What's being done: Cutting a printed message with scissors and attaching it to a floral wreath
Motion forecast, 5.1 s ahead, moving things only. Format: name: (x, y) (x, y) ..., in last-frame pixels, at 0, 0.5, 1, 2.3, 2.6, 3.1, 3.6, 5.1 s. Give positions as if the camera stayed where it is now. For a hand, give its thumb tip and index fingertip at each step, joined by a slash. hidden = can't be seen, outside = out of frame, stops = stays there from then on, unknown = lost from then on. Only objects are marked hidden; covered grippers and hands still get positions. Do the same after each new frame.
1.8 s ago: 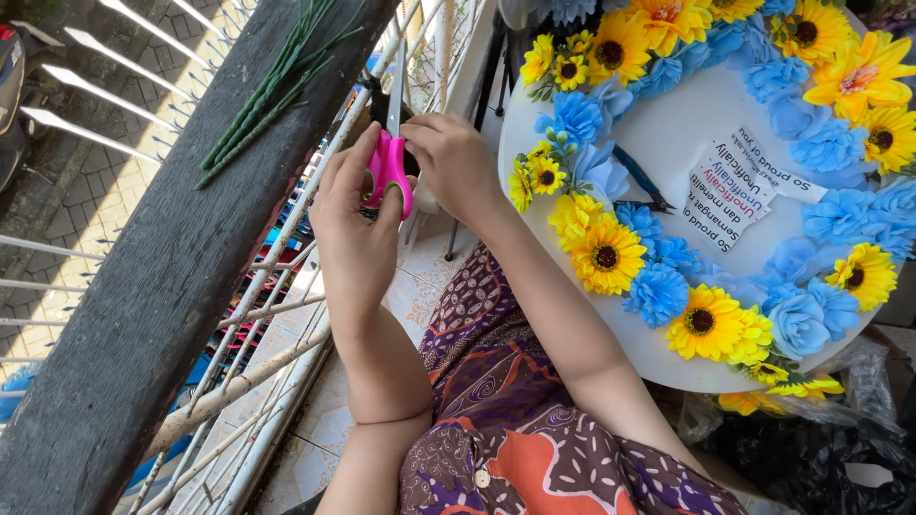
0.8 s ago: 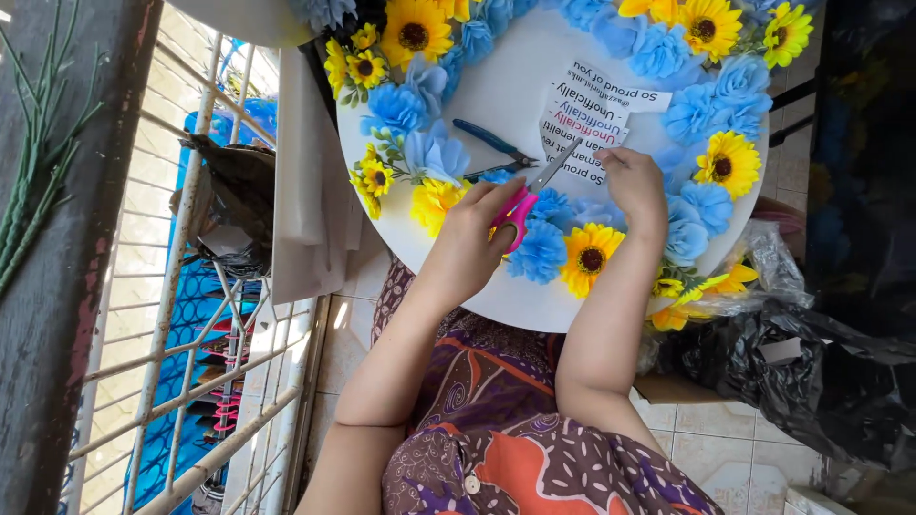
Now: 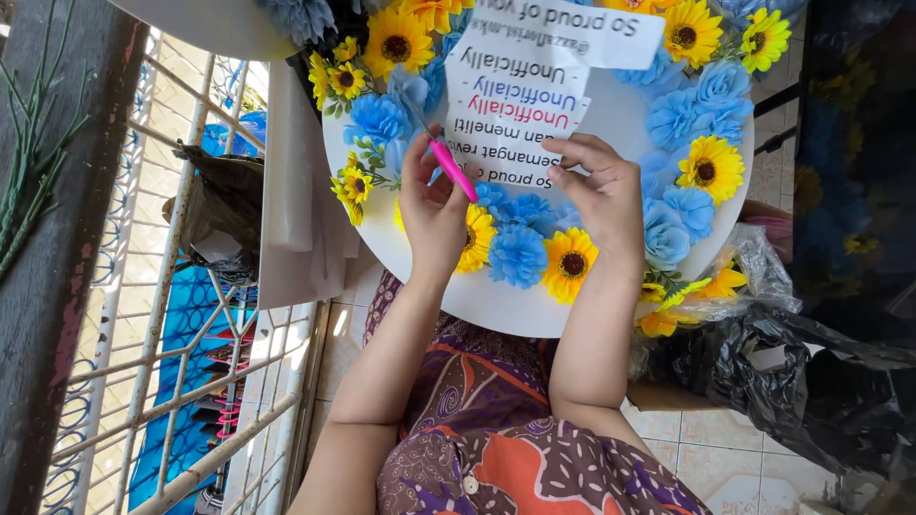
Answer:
pink-handled scissors: (442, 154) (447, 165) (487, 180) (495, 217) (500, 229) (503, 228) (505, 233) (509, 226)
printed paper sheet: (521, 97) (537, 142) (532, 256) (610, 206) (608, 212) (610, 213) (611, 219) (593, 214)
left hand: (477, 169)/(434, 131) (476, 175)/(438, 127) (512, 212)/(492, 154) (490, 253)/(500, 185) (492, 265)/(514, 207) (495, 266)/(513, 210) (493, 275)/(514, 222) (507, 264)/(521, 212)
right hand: (545, 168)/(545, 143) (556, 202)/(554, 188) (530, 230)/(524, 225) (632, 166)/(656, 135) (624, 176)/(645, 149) (624, 183)/(646, 152) (630, 188)/(650, 156) (613, 190)/(633, 156)

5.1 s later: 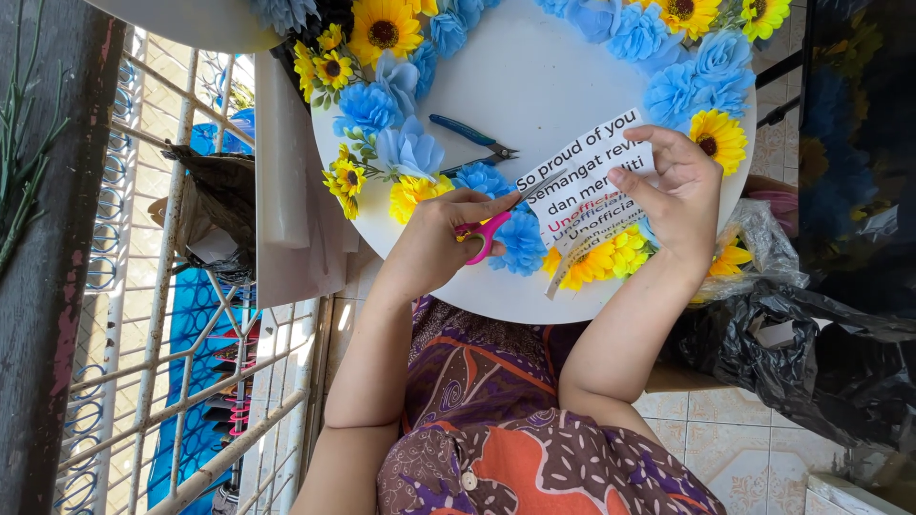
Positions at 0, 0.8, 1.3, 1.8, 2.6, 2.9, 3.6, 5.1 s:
printed paper sheet: (590, 199) (579, 195) (574, 197) (569, 201) (570, 198) (575, 199) (572, 201) (555, 211)
left hand: (503, 253)/(516, 199) (505, 247)/(508, 195) (498, 250)/(505, 200) (501, 246)/(503, 199) (504, 241)/(511, 196) (505, 235)/(512, 188) stops
right hand: (609, 172)/(628, 137) (602, 174)/(624, 139) (598, 179)/(618, 145) (588, 183)/(607, 146) (603, 155)/(613, 134) (609, 143)/(636, 126) (601, 136)/(619, 140) (578, 145)/(592, 136)

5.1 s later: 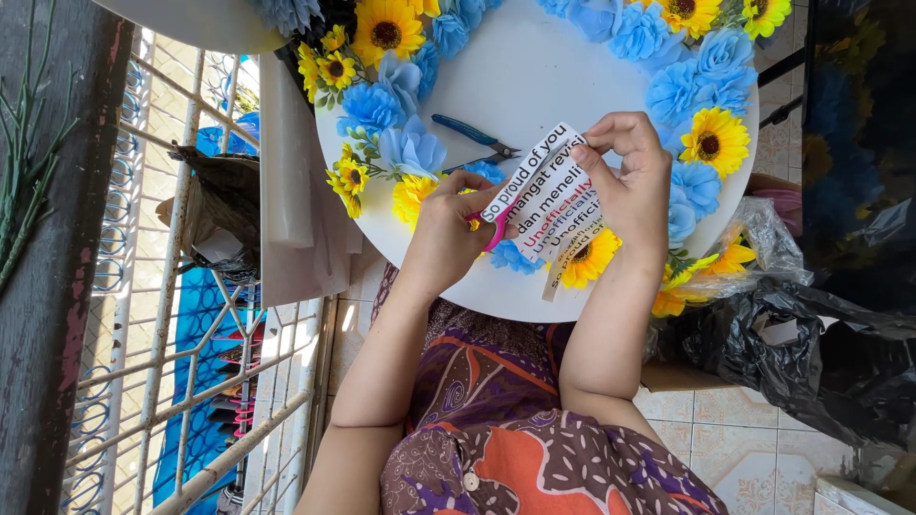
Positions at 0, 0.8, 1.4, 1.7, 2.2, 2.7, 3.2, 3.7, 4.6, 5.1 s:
pink-handled scissors: (504, 215) (513, 204) (517, 208) (519, 204) (518, 210) (507, 223) (513, 211) (483, 174) (459, 154) (480, 174)
printed paper sheet: (552, 207) (549, 213) (556, 216) (561, 224) (564, 229) (554, 249) (548, 252) (540, 219) (543, 201) (593, 182)
"So proud of you" paper strip: hidden (526, 173) (536, 175) (529, 174) (534, 180) (543, 200) (517, 195) (532, 129) stops
left hand: (507, 228)/(509, 183) (510, 224)/(506, 179) (514, 225)/(519, 177) (513, 228)/(508, 183) (516, 232)/(513, 182) (504, 240)/(521, 193) (500, 240)/(503, 198) (486, 213)/(479, 157) (488, 179)/(453, 123) (490, 217)/(480, 155)
right hand: (575, 142)/(588, 132) (560, 150)/(584, 160) (563, 154)/(594, 162) (566, 163)/(599, 168) (562, 166)/(593, 172) (559, 187)/(565, 186) (552, 195)/(548, 172) (581, 170)/(601, 109) (574, 164)/(595, 163) (633, 141)/(646, 122)

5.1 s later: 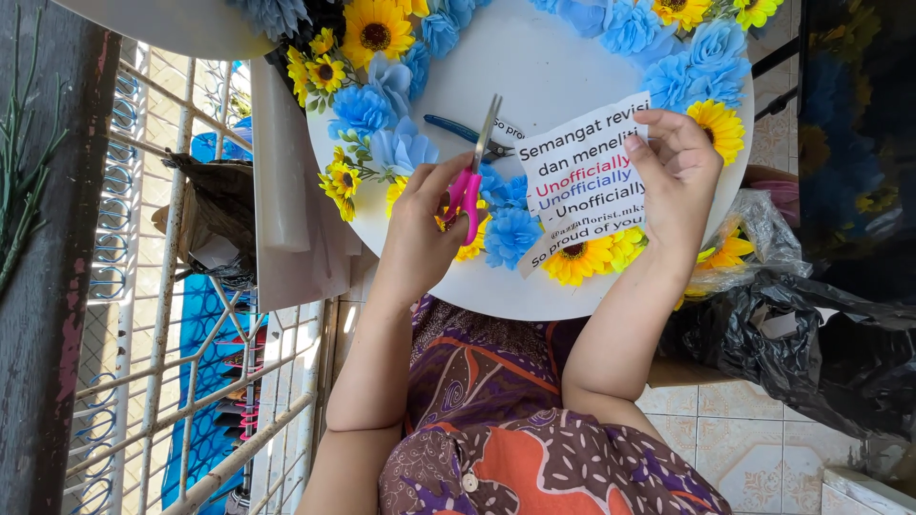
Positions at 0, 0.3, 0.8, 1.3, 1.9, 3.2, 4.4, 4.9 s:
pink-handled scissors: (472, 175) (489, 208) (487, 219) (488, 218) (510, 200) (506, 187) (502, 193) (489, 185)
left hand: (483, 218)/(471, 155) (490, 248)/(488, 184) (479, 260)/(489, 196) (480, 259)/(491, 195) (514, 242)/(514, 174) (519, 224)/(503, 160) (502, 233)/(503, 168) (508, 224)/(493, 165)
right hand: (625, 138)/(638, 119) (642, 137)/(667, 114) (636, 146)/(655, 122) (634, 144)/(653, 121) (644, 134)/(677, 110) (624, 144)/(663, 121) (625, 152)/(658, 125) (644, 144)/(678, 118)

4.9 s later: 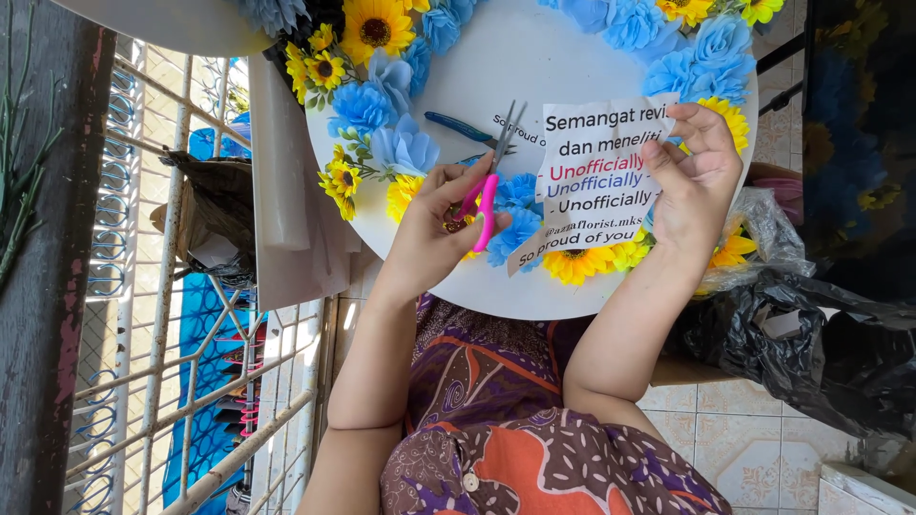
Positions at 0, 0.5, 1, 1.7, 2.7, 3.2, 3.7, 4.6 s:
pink-handled scissors: (488, 180) (497, 188) (499, 188) (504, 191) (499, 173) (519, 190) (528, 193) (528, 194)
printed paper sheet: (597, 179) (592, 179) (590, 180) (591, 187) (567, 45) (649, 83) (657, 85) (651, 96)
left hand: (508, 220)/(492, 161) (493, 230)/(497, 166) (495, 229)/(505, 169) (503, 231)/(507, 171) (503, 206)/(496, 150) (524, 226)/(521, 166) (529, 228)/(542, 178) (523, 226)/(526, 159)
right hand: (644, 139)/(679, 113) (637, 141)/(669, 115) (638, 142)/(669, 119) (629, 153)/(658, 125) (524, 141)/(514, 103) (599, 122)/(572, 138) (582, 129)/(604, 117) (569, 134)/(599, 127)

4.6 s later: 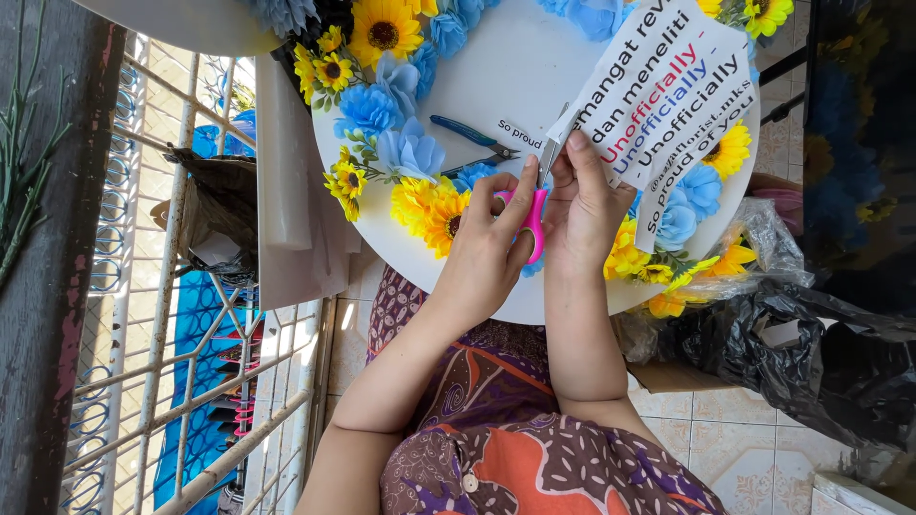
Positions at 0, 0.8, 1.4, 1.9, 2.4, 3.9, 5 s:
pink-handled scissors: (538, 196) (539, 195) (528, 202) (529, 203) (531, 201) (515, 203) (505, 224)
printed paper sheet: (661, 103) (667, 92) (662, 82) (660, 82) (660, 85) (600, 132) (583, 165)
left hand: (532, 229)/(537, 162) (539, 227)/(538, 159) (533, 237)/(539, 185) (540, 244)/(533, 174) (536, 233)/(532, 166) (518, 235)/(511, 183) (506, 246)/(500, 194)
right hand: (580, 138)/(609, 132) (568, 143)/(618, 124) (570, 150)/(622, 112) (570, 151)/(620, 110) (569, 146)/(626, 106) (533, 176)/(562, 148) (515, 211)/(548, 176)

